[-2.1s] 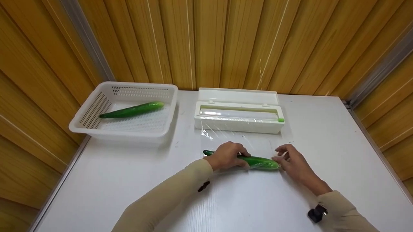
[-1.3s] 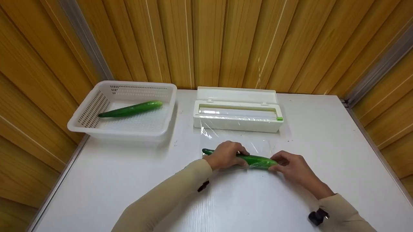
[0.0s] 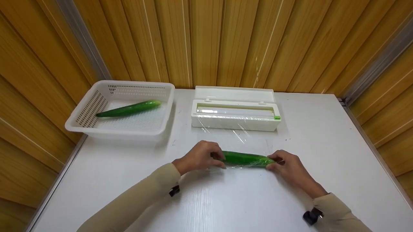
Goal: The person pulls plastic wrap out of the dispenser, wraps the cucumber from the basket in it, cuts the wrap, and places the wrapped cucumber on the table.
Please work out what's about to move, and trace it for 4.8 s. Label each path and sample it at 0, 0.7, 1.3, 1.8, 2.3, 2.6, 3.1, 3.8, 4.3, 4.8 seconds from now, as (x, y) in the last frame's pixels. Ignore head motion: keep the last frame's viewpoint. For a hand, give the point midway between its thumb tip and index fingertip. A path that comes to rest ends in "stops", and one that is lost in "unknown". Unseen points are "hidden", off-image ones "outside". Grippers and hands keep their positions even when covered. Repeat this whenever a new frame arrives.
left hand: (228, 166) (207, 171) (211, 155) (209, 147) (206, 145) (206, 147) (206, 153) (210, 156) stops

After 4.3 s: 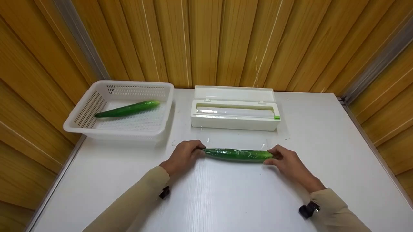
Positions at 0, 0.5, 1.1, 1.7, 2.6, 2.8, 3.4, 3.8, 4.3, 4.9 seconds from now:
green cucumber: (237, 155) (236, 154) (236, 152) (237, 149) (236, 145) (235, 144) (234, 142) stops
clear plastic wrap sheet: (235, 138) (235, 137) (235, 136) (235, 134) (235, 132) (235, 131) stops
left hand: (208, 153) (210, 154) (209, 153) (210, 150) (210, 149) (210, 147) (210, 147) (210, 143) stops
right hand: (270, 160) (269, 157) (270, 154) (268, 154) (267, 150) (268, 148) (268, 147) (268, 143) (266, 145) (266, 147)

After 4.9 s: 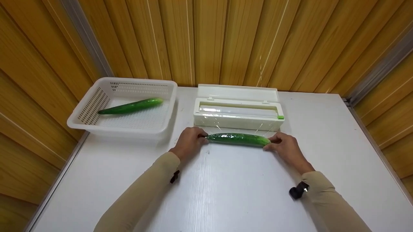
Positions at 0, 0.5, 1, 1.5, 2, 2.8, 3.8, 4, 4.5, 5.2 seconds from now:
clear plastic wrap sheet: (238, 127) (238, 127) (238, 127) (238, 128) (237, 128) (225, 127) stops
left hand: (212, 141) (212, 141) (212, 143) (211, 143) (212, 143) (221, 139) (253, 117) (258, 116) (271, 117) (278, 117)
right hand: (269, 147) (270, 147) (272, 142) (285, 119) stops

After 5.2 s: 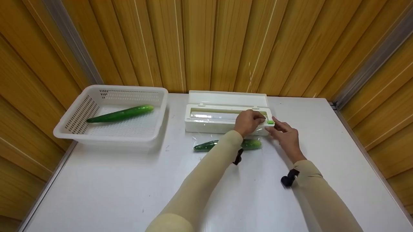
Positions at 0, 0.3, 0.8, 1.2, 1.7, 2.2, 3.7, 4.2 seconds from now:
green slide cutter: (270, 122) (270, 122) (271, 123) (269, 122) (269, 122) (268, 123) (263, 122) (262, 123)

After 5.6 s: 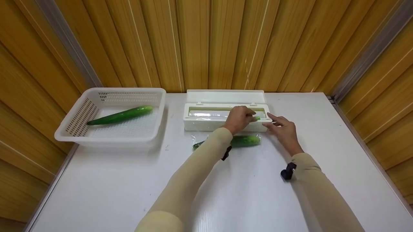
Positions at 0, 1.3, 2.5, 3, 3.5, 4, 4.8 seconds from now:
clear plastic wrap sheet: (211, 130) (211, 130) (211, 130) (211, 130) (211, 130) (222, 131) (224, 131)
green slide cutter: (256, 119) (230, 118) (199, 117) (189, 117) (189, 116) hidden hidden
left hand: (259, 119) (235, 118) (203, 117) (192, 117) (193, 118) (198, 122) (198, 126)

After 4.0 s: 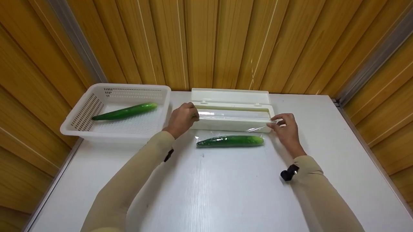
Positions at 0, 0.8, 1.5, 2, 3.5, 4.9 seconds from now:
clear plastic wrap sheet: (231, 130) (232, 130) (232, 135) (230, 140) stops
left hand: (201, 121) (202, 125) (201, 134) (202, 142) (204, 144) (204, 146)
right hand: (273, 124) (272, 127) (272, 134) (273, 143) (263, 144) (263, 145)

